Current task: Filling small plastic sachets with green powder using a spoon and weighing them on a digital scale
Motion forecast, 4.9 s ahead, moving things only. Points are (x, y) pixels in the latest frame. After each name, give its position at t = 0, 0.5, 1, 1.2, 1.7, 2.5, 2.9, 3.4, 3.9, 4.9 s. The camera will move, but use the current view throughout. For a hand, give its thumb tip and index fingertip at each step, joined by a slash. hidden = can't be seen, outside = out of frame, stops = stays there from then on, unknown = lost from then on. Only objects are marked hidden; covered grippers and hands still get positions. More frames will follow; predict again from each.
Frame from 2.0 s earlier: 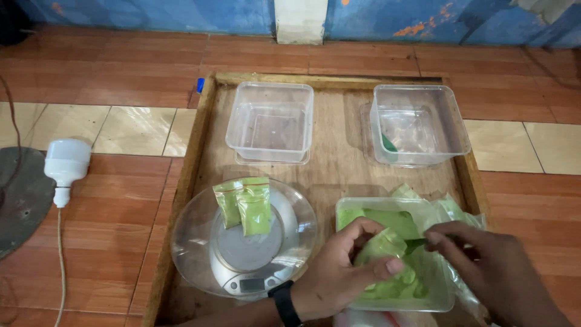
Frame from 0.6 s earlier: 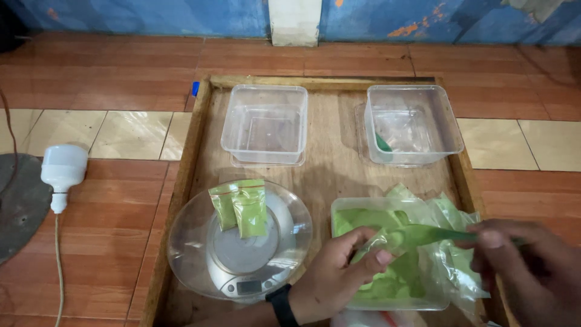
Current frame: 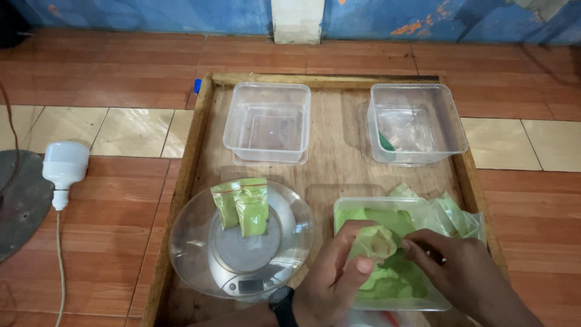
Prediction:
green plastic spoon: (465, 228) (475, 223) (434, 233) (438, 233) (449, 232) (412, 244) (421, 242) (445, 233) (454, 228) (471, 217)
left hand: (365, 260)/(380, 227) (385, 250)/(385, 248) (379, 245)/(384, 248) (381, 244)/(381, 253) (388, 250)/(388, 251) (384, 245)/(387, 243) (383, 244)/(380, 247) (389, 251)/(390, 244) (384, 248)/(384, 245) (386, 251)/(384, 247)
right hand: (407, 248)/(405, 249) (519, 212)/(502, 221) (452, 234)/(446, 234) (410, 249)/(408, 248) (475, 215)/(459, 223) (420, 245)/(416, 239) (432, 231)/(427, 247) (484, 239)/(467, 228) (411, 249)/(406, 243) (516, 214)/(493, 221)

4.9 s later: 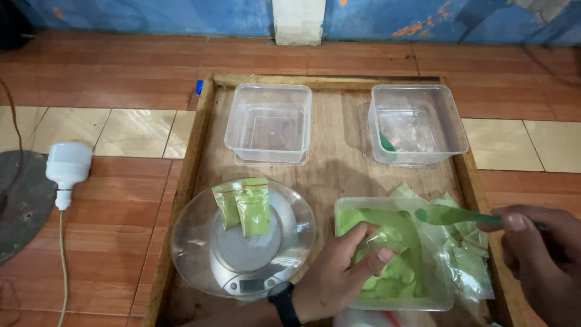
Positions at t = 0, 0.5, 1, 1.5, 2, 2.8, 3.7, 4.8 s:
green plastic spoon: (472, 217) (405, 245) (463, 227) (465, 222) (414, 242) (440, 224) (462, 223) (455, 225)
left hand: (387, 250)/(384, 247) (371, 256)/(382, 237) (389, 261)/(388, 243) (385, 257)/(385, 239) (381, 253)/(385, 240) (385, 249)/(380, 241) stops
right hand: (516, 214)/(494, 221) (410, 244)/(407, 244) (495, 211)/(475, 227) (509, 222)/(484, 230) (422, 232)/(417, 242) (469, 219)/(459, 226) (505, 214)/(484, 217) (489, 211)/(474, 220)

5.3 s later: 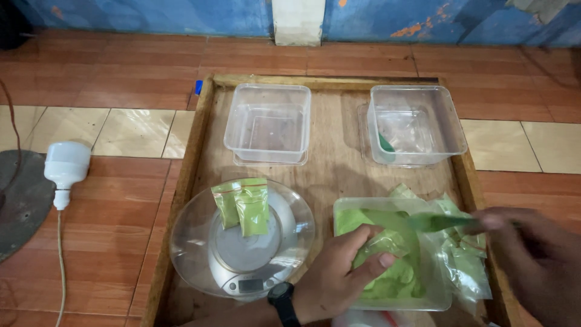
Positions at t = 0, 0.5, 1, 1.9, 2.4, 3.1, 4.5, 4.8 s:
green plastic spoon: (458, 222) (412, 249) (451, 236) (436, 238) (469, 231) (417, 245) (442, 235) (446, 236)
left hand: (389, 255)/(386, 235) (376, 244)/(385, 239) (387, 256)/(388, 238) (381, 250)/(382, 237) (387, 252)/(383, 237) (381, 247)/(383, 235) (385, 252)/(384, 239) (388, 254)/(383, 233)
right hand: (491, 218)/(475, 223) (425, 241)/(417, 246) (497, 237)/(483, 234) (461, 225)/(446, 229) (513, 236)/(477, 245) (430, 234)/(422, 247) (464, 218)/(451, 232) (481, 238)/(463, 239)

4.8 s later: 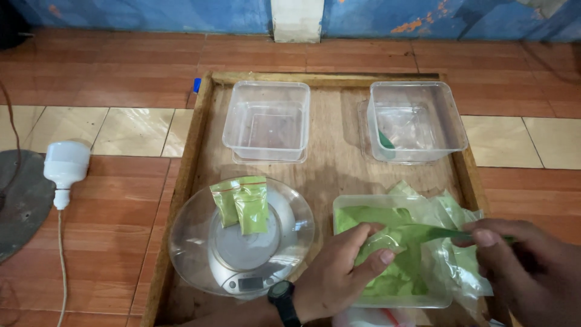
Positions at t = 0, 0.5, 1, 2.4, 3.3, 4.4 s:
green plastic spoon: (447, 233) (457, 229) (466, 225) (444, 234) (421, 242) (409, 263)
small zip sachet of green powder: (381, 246) (379, 244) (379, 247) (377, 244) (372, 241) (357, 241)
left hand: (387, 252)/(383, 230) (383, 250)/(381, 230) (386, 252)/(383, 238) (386, 247)/(388, 233) (379, 244)/(382, 239) (371, 238)/(401, 216)
right hand: (482, 236)/(464, 237) (411, 249)/(405, 243) (505, 211)/(484, 221) (478, 235)/(462, 237) (441, 233)/(430, 236) (427, 248)/(423, 224)

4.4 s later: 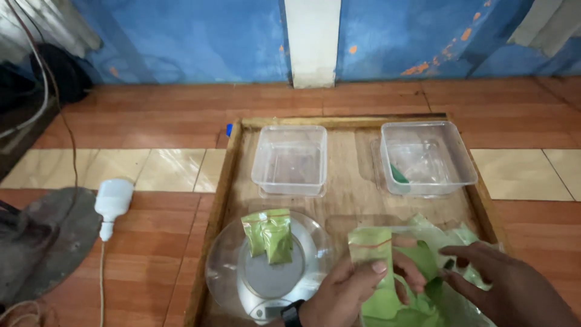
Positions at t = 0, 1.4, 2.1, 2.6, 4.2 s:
small zip sachet of green powder: (373, 265) (411, 269) (410, 272) (409, 274) (425, 310)
left hand: (385, 261)/(412, 243) (405, 293)/(390, 273) (398, 291)/(373, 288) (399, 293)/(373, 288) (427, 323)/(446, 292)
right hand: (448, 279)/(441, 255) (417, 283)/(408, 272) (417, 292)/(413, 281) (414, 292)/(423, 297) unknown

